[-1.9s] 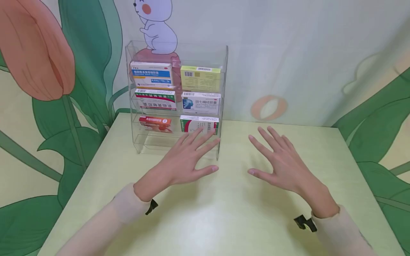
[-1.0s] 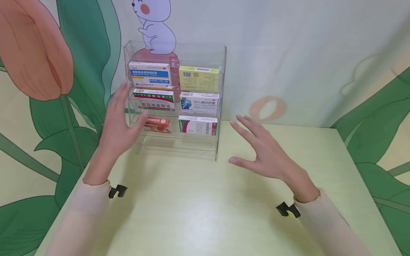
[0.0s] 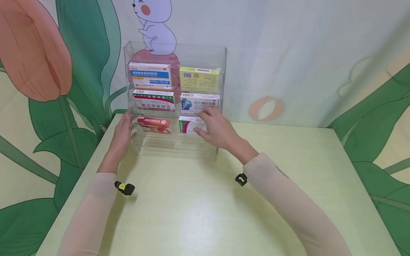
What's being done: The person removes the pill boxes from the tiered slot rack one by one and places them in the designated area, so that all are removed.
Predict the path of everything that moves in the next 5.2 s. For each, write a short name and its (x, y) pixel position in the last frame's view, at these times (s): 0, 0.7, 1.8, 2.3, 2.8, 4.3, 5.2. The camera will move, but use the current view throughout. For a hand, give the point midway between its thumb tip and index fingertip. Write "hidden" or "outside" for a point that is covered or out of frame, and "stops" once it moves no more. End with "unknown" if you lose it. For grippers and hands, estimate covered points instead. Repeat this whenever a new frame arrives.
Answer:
white pill box with green and magenta ends: (197, 126) (197, 127) (201, 115) (252, 106) (248, 130) (246, 139) (245, 139)
right hand: (197, 124) (199, 125) (211, 114) (258, 108) (252, 131) (249, 138) (249, 122)

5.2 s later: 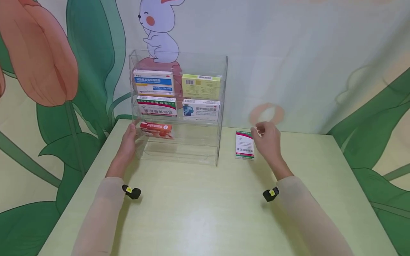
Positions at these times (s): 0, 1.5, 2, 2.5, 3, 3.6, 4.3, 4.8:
red and orange pill box: (156, 130) (156, 128) (158, 129) (166, 125) (174, 120) (224, 109) (275, 113) (275, 135)
right hand: (249, 127) (162, 129) (166, 129) (176, 126) (188, 123) (236, 115) (278, 118) (276, 139)

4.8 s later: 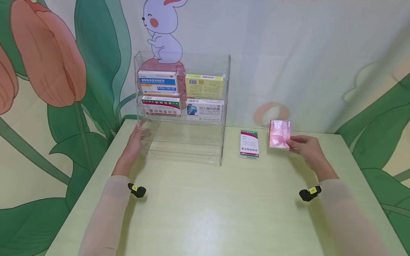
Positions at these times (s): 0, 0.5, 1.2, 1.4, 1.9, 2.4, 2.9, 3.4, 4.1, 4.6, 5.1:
red and orange pill box: (280, 134) (276, 147) (274, 147) (274, 147) (272, 147) stops
right hand: (281, 139) (277, 148) (276, 149) (276, 149) (276, 149) (275, 149) (278, 140) (243, 106) (206, 107) stops

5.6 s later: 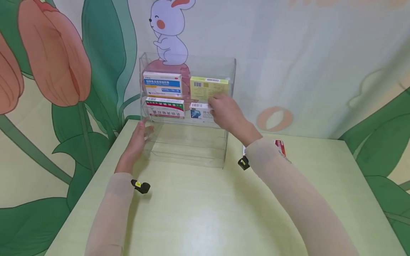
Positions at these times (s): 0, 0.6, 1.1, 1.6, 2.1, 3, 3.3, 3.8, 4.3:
white pill box with blue head picture: (208, 113) (207, 99) (252, 102) (287, 118) (303, 141) (302, 153) stops
right hand: (211, 111) (216, 103) (256, 104) (290, 120) (304, 140) (303, 151) stops

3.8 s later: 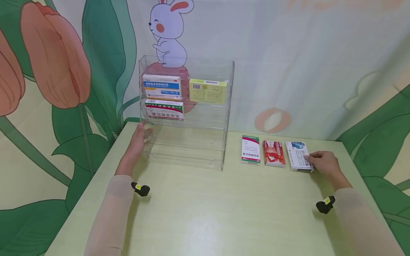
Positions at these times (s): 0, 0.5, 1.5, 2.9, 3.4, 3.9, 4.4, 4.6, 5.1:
white pill box with long green and magenta stripes: (165, 110) (165, 110) (165, 110) (165, 112) (172, 103) (214, 107) (251, 139) (256, 153) (255, 175)
right hand: (300, 154) (300, 153) (209, 120) (176, 112) (186, 107) (224, 116) (255, 146) (260, 159) (258, 177)

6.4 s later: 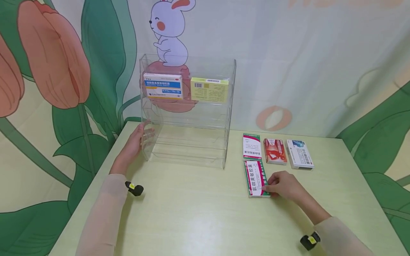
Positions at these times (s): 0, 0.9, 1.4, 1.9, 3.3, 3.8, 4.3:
yellow pill box: (209, 90) (209, 90) (209, 90) (209, 90) (206, 83) (227, 73) (273, 105)
right hand: (261, 183) (261, 177) (250, 123) (220, 90) (213, 85) (237, 78) (277, 107)

